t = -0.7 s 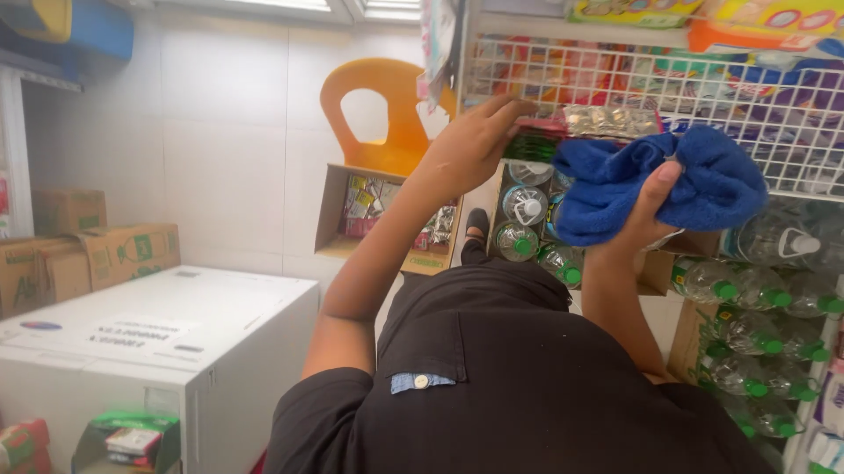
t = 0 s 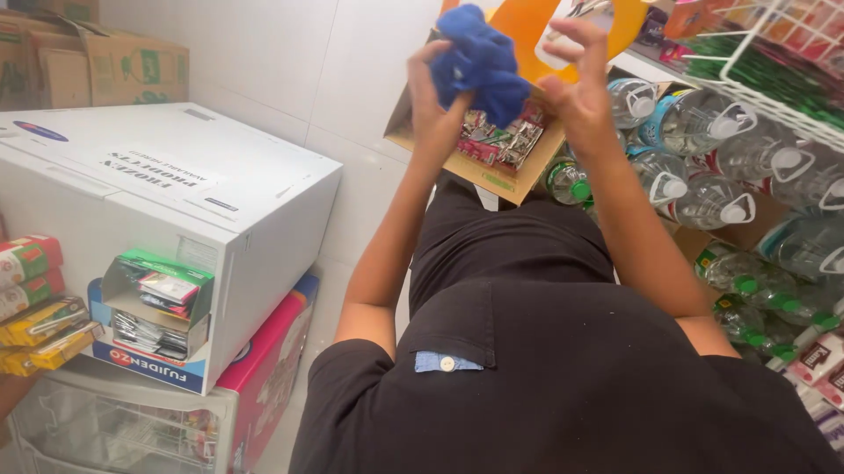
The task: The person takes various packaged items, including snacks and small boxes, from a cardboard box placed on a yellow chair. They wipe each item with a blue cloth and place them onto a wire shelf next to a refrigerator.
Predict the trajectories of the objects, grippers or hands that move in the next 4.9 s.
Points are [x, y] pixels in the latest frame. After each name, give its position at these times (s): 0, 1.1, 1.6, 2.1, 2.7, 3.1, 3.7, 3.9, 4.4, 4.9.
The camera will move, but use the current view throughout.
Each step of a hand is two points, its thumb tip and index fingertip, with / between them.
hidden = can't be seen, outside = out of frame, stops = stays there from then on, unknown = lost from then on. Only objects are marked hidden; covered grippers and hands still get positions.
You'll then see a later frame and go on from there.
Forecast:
blue cloth: [479, 66] [526, 154] [524, 140] [542, 130] [599, 95] [595, 171] [667, 53] [601, 154] [585, 160] [595, 137]
pink sachet packet: hidden hidden hidden [503, 96] [572, 98] [604, 131] [628, 216] [590, 146] [575, 134] hidden
left hand: [471, 88]/[450, 43] [450, 107]/[453, 100] [446, 100]/[446, 106] [492, 103]/[514, 79] [553, 153]/[575, 53] [564, 218]/[597, 68] [634, 309]/[624, 165] [591, 249]/[576, 88] [572, 216]/[570, 70] [581, 179]/[613, 66]
right hand: [543, 80]/[560, 21] [512, 155]/[547, 144] [513, 142]/[545, 131] [530, 136]/[560, 120] [563, 111]/[619, 59] [559, 200]/[583, 165] [641, 83]/[680, 23] [578, 163]/[572, 141] [546, 186]/[562, 150] [554, 161]/[583, 139]

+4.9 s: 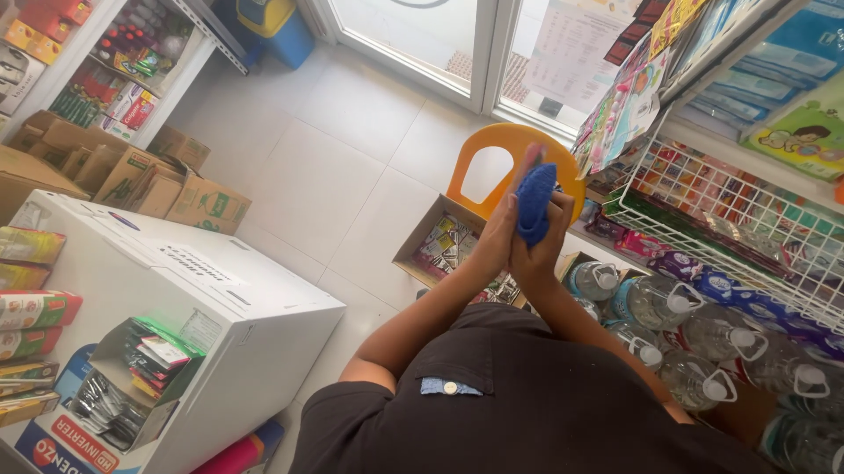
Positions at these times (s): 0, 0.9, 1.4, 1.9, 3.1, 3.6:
blue cloth: [534, 203] [534, 206] [604, 193] [569, 179] [527, 203] [508, 228]
pink sachet packet: hidden hidden [512, 190] [538, 201] [517, 156] [489, 162]
left hand: [519, 196]/[532, 148] [510, 201]/[527, 157] [503, 198]/[507, 181] [537, 226]/[546, 164] [510, 174]/[516, 137] [504, 185]/[487, 157]
right hand: [511, 216]/[528, 206] [515, 220]/[539, 208] [611, 191]/[632, 181] [551, 187]/[583, 168] [509, 201]/[521, 185] [499, 238]/[503, 216]

